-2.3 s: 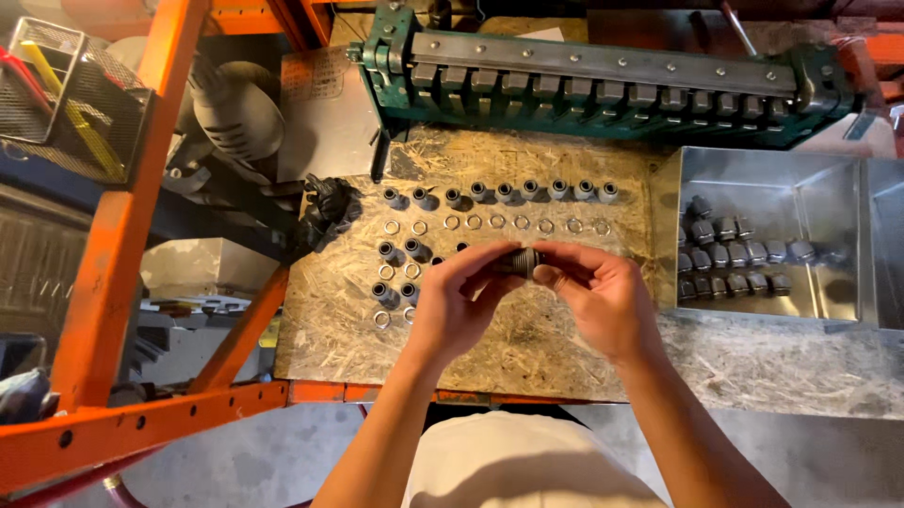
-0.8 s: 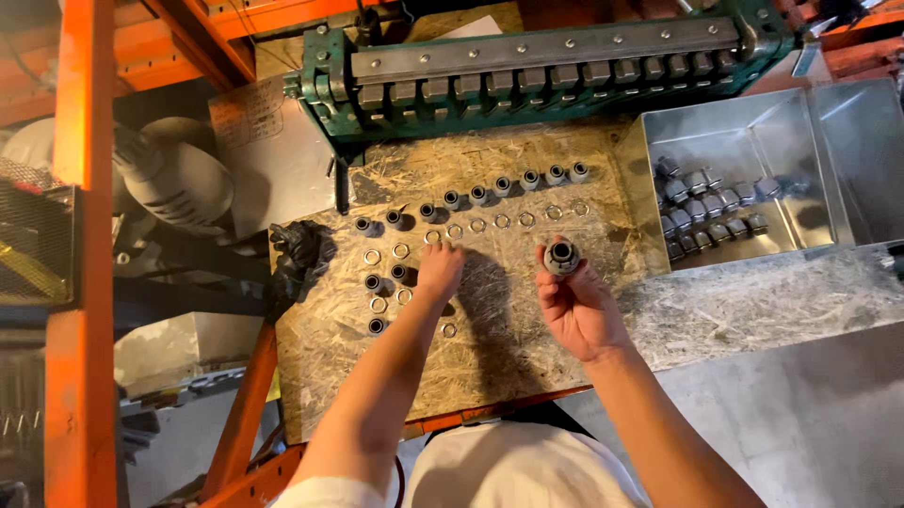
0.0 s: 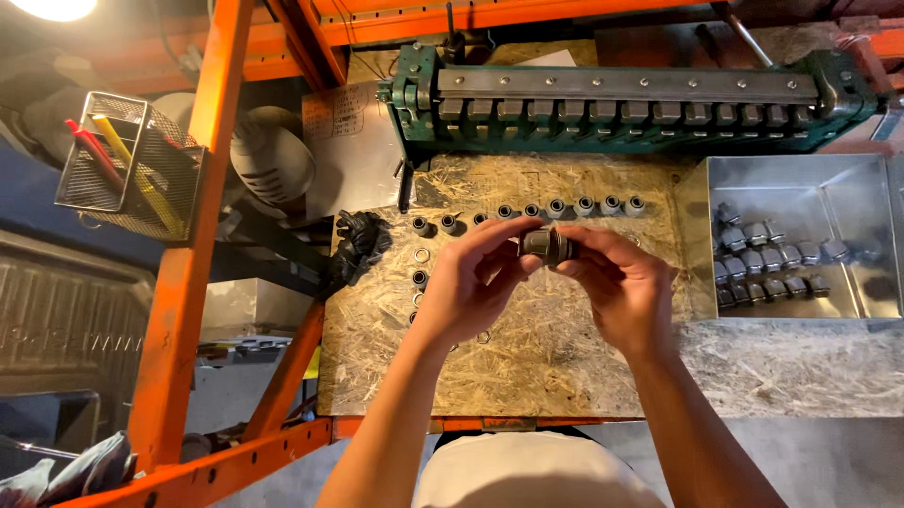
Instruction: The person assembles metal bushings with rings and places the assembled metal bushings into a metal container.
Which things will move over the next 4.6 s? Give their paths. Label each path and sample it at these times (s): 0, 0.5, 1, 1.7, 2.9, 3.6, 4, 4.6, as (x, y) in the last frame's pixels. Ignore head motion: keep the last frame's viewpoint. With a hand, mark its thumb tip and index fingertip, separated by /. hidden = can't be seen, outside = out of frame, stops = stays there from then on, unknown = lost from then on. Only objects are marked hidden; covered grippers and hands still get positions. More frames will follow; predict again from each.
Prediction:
grey threaded bushing body with ring: (559, 247) (557, 246) (567, 257) (563, 258) (564, 259) (562, 266) (562, 257) (561, 278)
grey hex cap nut: (535, 244) (529, 251) (537, 257) (541, 260) (545, 260) (544, 267) (545, 256) (559, 270)
left hand: (534, 259)/(536, 220) (536, 270)/(541, 227) (552, 296)/(542, 207) (541, 254)/(540, 242) (550, 287)/(554, 227) (542, 286)/(548, 245) (552, 272)/(552, 239) (556, 285)/(550, 257)
right hand: (561, 265)/(569, 221) (558, 259)/(563, 225) (566, 272)/(572, 239) (565, 270)/(565, 239) (566, 270)/(568, 236) (556, 282)/(563, 246) (558, 271)/(564, 239) (549, 300)/(553, 257)

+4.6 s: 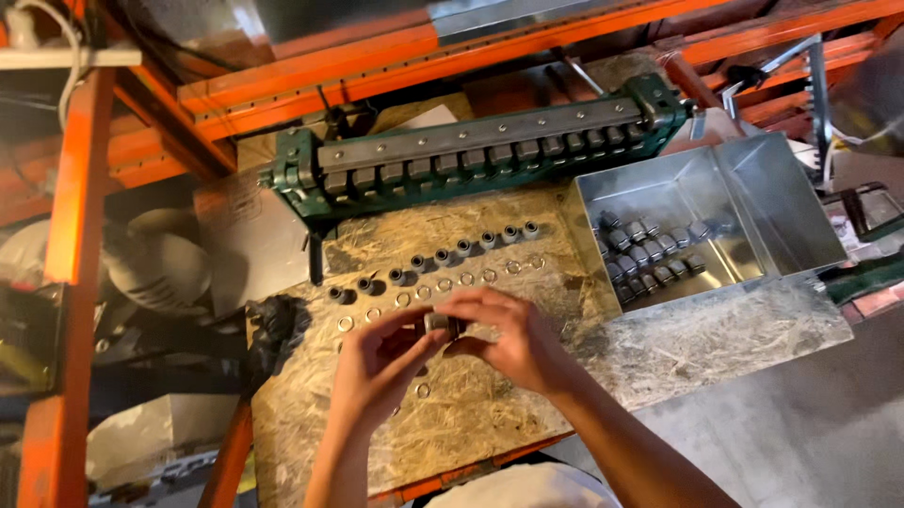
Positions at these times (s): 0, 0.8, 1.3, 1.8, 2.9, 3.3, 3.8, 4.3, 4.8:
grey threaded bushing body with ring: (451, 327) (685, 222) (665, 219) hidden hidden hidden hidden hidden hidden
grey hex cap nut: (435, 326) (683, 220) (662, 219) hidden hidden hidden hidden hidden hidden
grey threaded bushing body: hidden (401, 364) (401, 364) (401, 364) (401, 364) (399, 364) (396, 364) (382, 401) (371, 397)
left hand: (444, 337)/(440, 309) (521, 406)/(514, 391) unknown
right hand: (445, 351)/(438, 311) (676, 223)/(691, 216) (654, 221)/(664, 218) (670, 218)/(682, 219) (414, 384)/(405, 374) (432, 387)/(423, 372) (440, 389)/(436, 370) (406, 403)/(414, 372) (406, 419)/(409, 386)

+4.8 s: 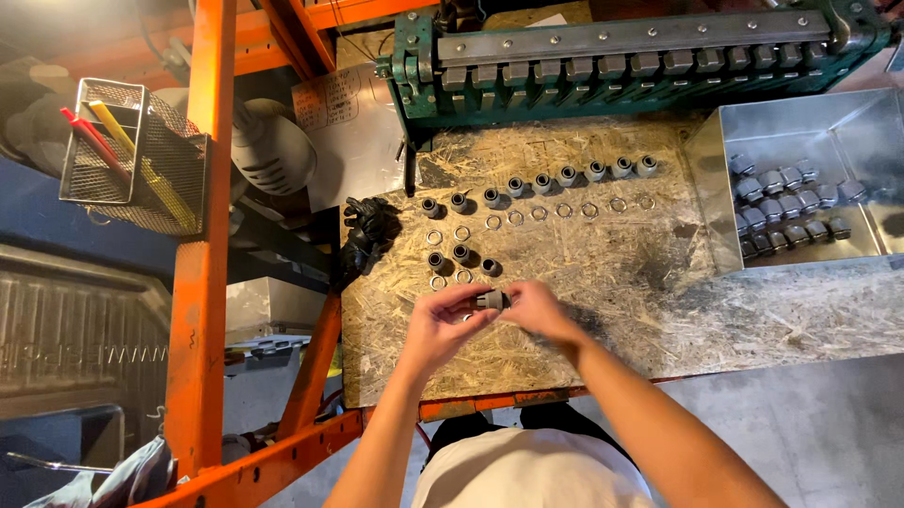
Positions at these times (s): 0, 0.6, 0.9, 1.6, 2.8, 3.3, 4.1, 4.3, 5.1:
grey threaded bushing body: (492, 301) (508, 282) (511, 280) (511, 272) (523, 271) (523, 276) (527, 272) (527, 274) (523, 257)
thin metal lock ring: hidden (530, 283) (534, 283) (528, 274) (539, 272) (541, 275) (543, 273) (544, 275) (538, 256)
left hand: (503, 319)/(496, 287) (514, 302)/(505, 270) (519, 301)/(510, 269) (521, 294)/(508, 261) (534, 294)/(524, 260) (535, 297)/(526, 262) (536, 295)/(526, 259) (539, 296)/(529, 259) (533, 278)/(521, 241)
right hand: (500, 335)/(503, 306) (532, 302)/(534, 274) (532, 301)/(532, 275) (538, 274)/(529, 258) (547, 272)/(534, 266) (545, 285)/(537, 266) (547, 294)/(543, 252) (567, 261)/(546, 257) (545, 273)/(539, 232)

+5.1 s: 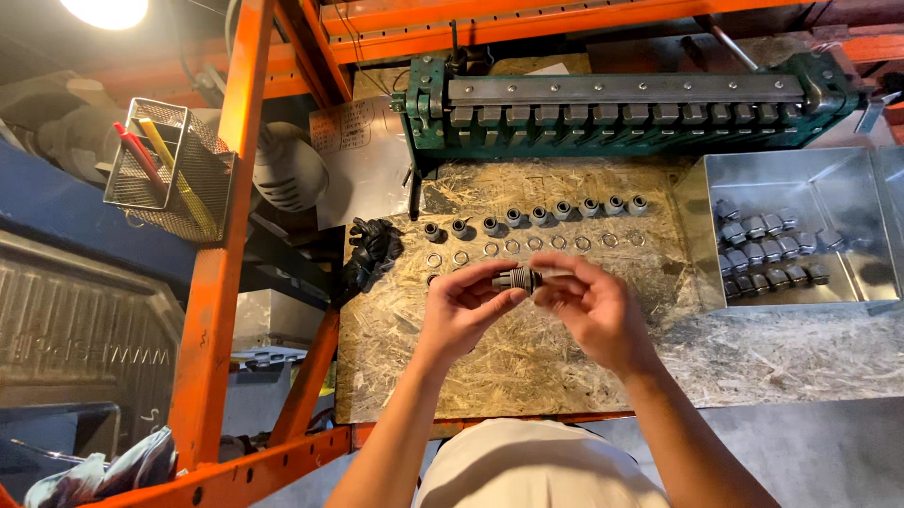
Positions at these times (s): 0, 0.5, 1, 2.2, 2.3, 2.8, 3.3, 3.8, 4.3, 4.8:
grey threaded bushing body: (518, 279) (526, 279) (536, 281) (536, 294) (548, 291) (588, 297) (572, 280) (546, 269) (550, 262) (556, 264)
thin metal lock ring: (533, 279) (539, 280) (547, 282) (547, 294) (561, 291) (573, 285) (584, 280) (559, 269) stops
grey hex cap nut: hidden hidden hidden hidden (493, 290) (504, 278) (515, 266) (518, 266) (529, 262) (535, 264)
left hand: (527, 300)/(518, 265) (533, 300)/(527, 263) (536, 297)/(528, 264) (522, 294)/(526, 269) (485, 261)/(500, 259) (491, 293)/(491, 292) (525, 287)/(518, 257) (522, 281)/(519, 245) (535, 273)/(535, 235) (533, 278)/(531, 248)
right hand: (538, 296)/(534, 258) (546, 281)/(537, 273) (548, 284)/(545, 267) (550, 298)/(545, 277) (563, 294)/(554, 275) (609, 294)/(580, 281) (595, 286)/(581, 268) (551, 282)/(562, 247) stops

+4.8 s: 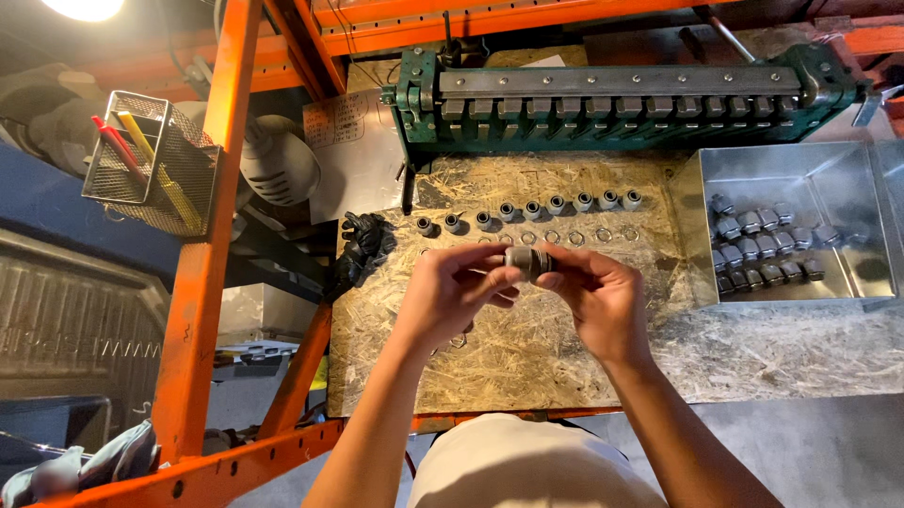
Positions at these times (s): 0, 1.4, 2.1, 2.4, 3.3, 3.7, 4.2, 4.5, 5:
grey hex cap nut: (520, 262) (523, 270) (519, 270) (520, 270) (527, 268) (528, 269) (528, 272) (529, 269) (534, 275)
left hand: (517, 276)/(515, 247) (515, 294)/(521, 256) (513, 277)/(516, 240) (510, 269)/(516, 251) (521, 293)/(531, 246) (524, 279)/(529, 248) (532, 299)/(538, 251) (529, 285)/(534, 251) (531, 295)/(538, 259)

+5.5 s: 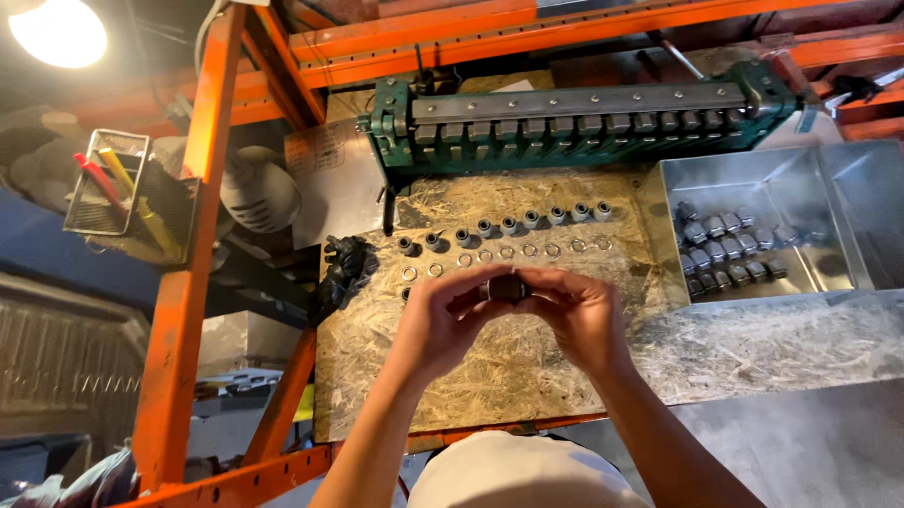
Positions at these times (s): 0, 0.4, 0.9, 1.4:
grey threaded bushing body: (518, 288) (513, 296) (515, 290) (615, 298)
thin metal lock ring: (523, 288) (516, 296) (518, 291) (619, 299)
grey hex cap nut: (503, 288) (496, 296) (501, 290) (604, 293)
left hand: (512, 308)/(510, 268) (500, 297)/(508, 282) (505, 292)/(505, 276) (595, 296)/(591, 281)
right hand: (517, 306)/(523, 273) (509, 315)/(516, 285) (511, 306)/(514, 273) (612, 312)/(611, 284)

